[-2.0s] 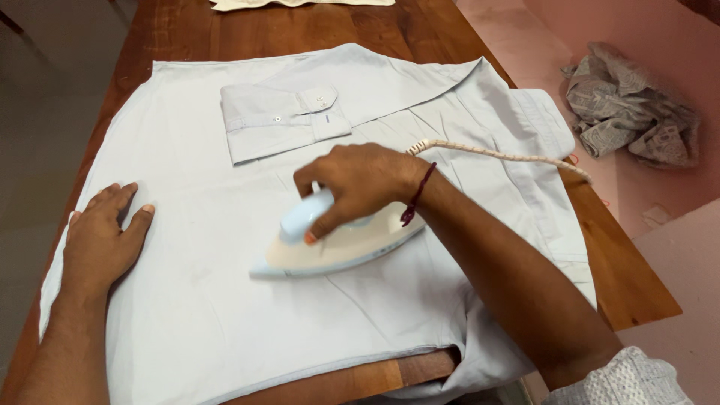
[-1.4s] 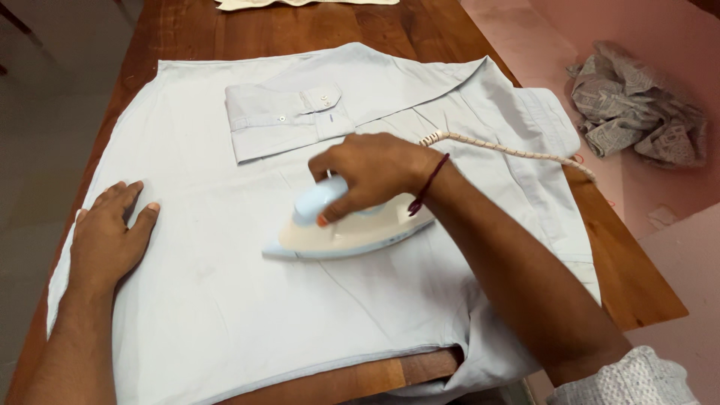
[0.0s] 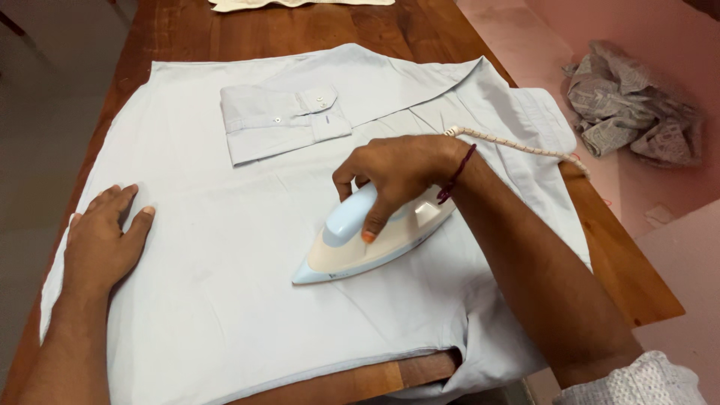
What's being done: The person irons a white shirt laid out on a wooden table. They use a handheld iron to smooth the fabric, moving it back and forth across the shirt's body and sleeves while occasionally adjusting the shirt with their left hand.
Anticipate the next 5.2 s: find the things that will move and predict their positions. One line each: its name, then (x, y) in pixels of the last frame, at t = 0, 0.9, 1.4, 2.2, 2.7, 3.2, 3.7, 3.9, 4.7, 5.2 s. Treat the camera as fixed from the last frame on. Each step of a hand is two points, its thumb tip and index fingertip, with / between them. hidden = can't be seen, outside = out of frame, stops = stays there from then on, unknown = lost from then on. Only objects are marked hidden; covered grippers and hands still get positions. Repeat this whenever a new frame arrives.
white and blue clothes iron: (375, 228) (374, 207) (391, 226) (411, 218) (417, 181) (439, 220) (430, 183) (439, 196) (449, 186) (465, 172)
right hand: (375, 241)/(355, 204) (338, 212)/(370, 182) (363, 243)/(376, 203) (398, 236)/(405, 191) (383, 176)/(411, 147) (436, 241)/(427, 196) (399, 183)/(421, 153) (421, 210)/(428, 171) (429, 194)/(443, 159) (431, 170)/(456, 140)

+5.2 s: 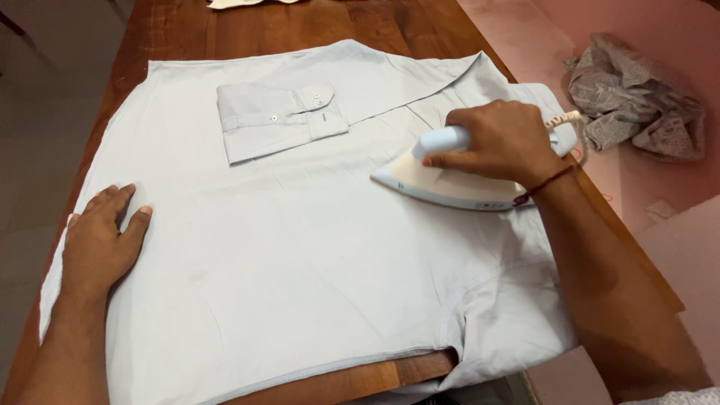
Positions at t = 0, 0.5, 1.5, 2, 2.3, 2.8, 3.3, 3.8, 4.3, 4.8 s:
white and blue clothes iron: (464, 171) (475, 198) (479, 193) (454, 187) (325, 198) (213, 251) (230, 224) (236, 226) (273, 260) (299, 215)
left hand: (146, 210)/(130, 189) (147, 211)/(131, 190) (147, 212)/(131, 192) (146, 212)/(130, 191) (121, 204)/(119, 192) (52, 197)/(82, 191) (92, 203)/(99, 195) (120, 212)/(114, 196) (125, 212)/(118, 194) (128, 212)/(119, 195)
right hand: (429, 169)/(454, 139) (461, 214)/(464, 172) (463, 207)/(469, 168) (441, 191)/(438, 157) (314, 201)/(315, 164) (158, 270)/(189, 233) (162, 229)/(201, 203) (175, 234)/(217, 200) (224, 281)/(254, 234) (246, 214)/(286, 183)

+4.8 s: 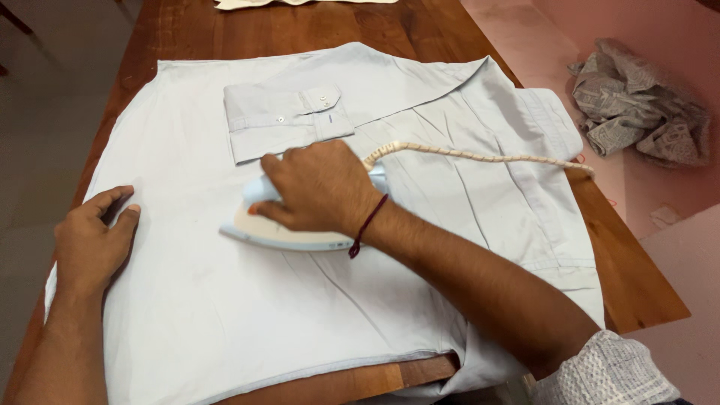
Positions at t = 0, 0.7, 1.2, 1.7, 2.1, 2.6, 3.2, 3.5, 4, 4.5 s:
white and blue clothes iron: (304, 214) (336, 248) (331, 194) (355, 237) (334, 194) (343, 203) (362, 194) (365, 202) (375, 186) (381, 211)
left hand: (135, 210)/(126, 192) (136, 212)/(127, 194) (138, 210)/(128, 192) (137, 211)/(127, 191) (178, 217)/(166, 185) (196, 264)/(178, 223) (179, 273)/(144, 233) stops
right hand: (252, 212)/(291, 182) (327, 266)/(320, 220) (294, 199)/(321, 165) (357, 253)/(342, 212) (304, 202)/(326, 167) (310, 209)/(317, 173) (321, 188)/(348, 154) (324, 203)/(357, 169) (333, 174)/(369, 146) (356, 222)/(373, 176)

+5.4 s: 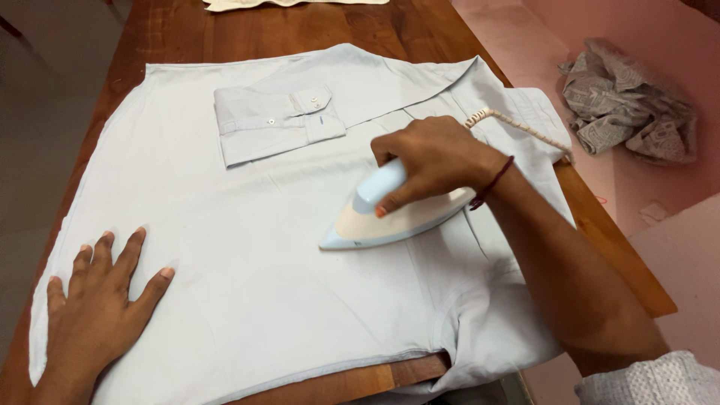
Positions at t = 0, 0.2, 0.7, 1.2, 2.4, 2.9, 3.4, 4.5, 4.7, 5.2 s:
white and blue clothes iron: (397, 205) (401, 207) (397, 186) (403, 180) (431, 185) (440, 182) (450, 176) (260, 233) (254, 235) (272, 217)
left hand: (172, 276)/(135, 238) (171, 276)/(135, 239) (171, 276)/(135, 238) (170, 275)/(135, 238) (171, 277)/(134, 239) (173, 276)/(136, 240) (172, 276)/(136, 240) (171, 185)/(163, 167) (183, 195)/(166, 168) (188, 195)/(167, 168)
right hand: (383, 217)/(396, 172) (392, 224)/(401, 177) (374, 196)/(397, 157) (378, 185)/(401, 148) (423, 200)/(433, 160) (431, 195)/(441, 155) (438, 185)/(448, 148) (220, 249)/(241, 210) (211, 252)/(235, 215) (206, 220)/(261, 194)

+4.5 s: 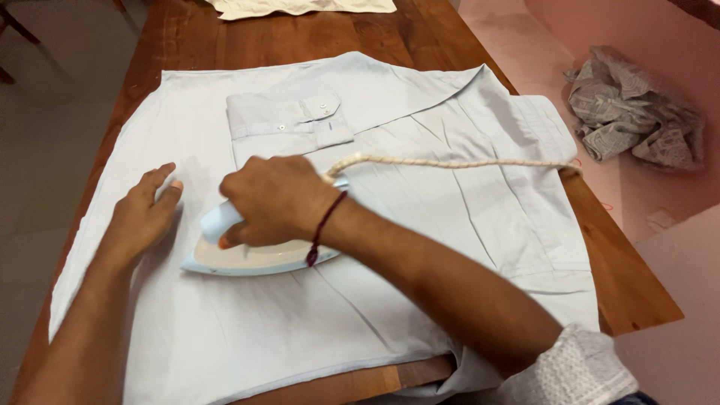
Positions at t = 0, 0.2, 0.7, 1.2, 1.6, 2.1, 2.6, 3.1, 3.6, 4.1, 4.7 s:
white and blue clothes iron: (266, 234) (260, 236) (278, 219) (292, 229) (304, 210) (316, 215) (330, 210) (336, 196) (350, 196) (396, 189) (442, 182)
left hand: (179, 187)/(172, 170) (191, 197)/(175, 171) stops
right hand: (227, 250)/(247, 211) (218, 252)/(242, 216) (214, 221)/(267, 196) (236, 240)/(286, 201) (247, 212)/(298, 186) (269, 225)/(308, 186) (296, 221)/(327, 184) (293, 201)/(327, 169) (302, 183)/(352, 173) (351, 163)/(398, 167) (406, 155)/(442, 154)

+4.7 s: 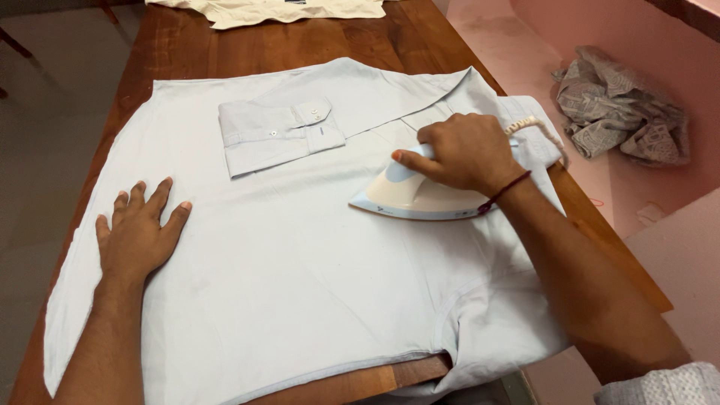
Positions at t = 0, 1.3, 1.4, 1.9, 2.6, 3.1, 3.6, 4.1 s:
white and blue clothes iron: (433, 183) (473, 204) (474, 207) (473, 216) (462, 196) (448, 190) (440, 205) (420, 188)
right hand: (398, 158)/(433, 156) (449, 188)/(467, 173) (450, 193)/(470, 177) (450, 199)/(476, 185) (430, 169)/(459, 167) (415, 146)/(451, 161) (409, 176)/(439, 174) (389, 142)/(428, 157)

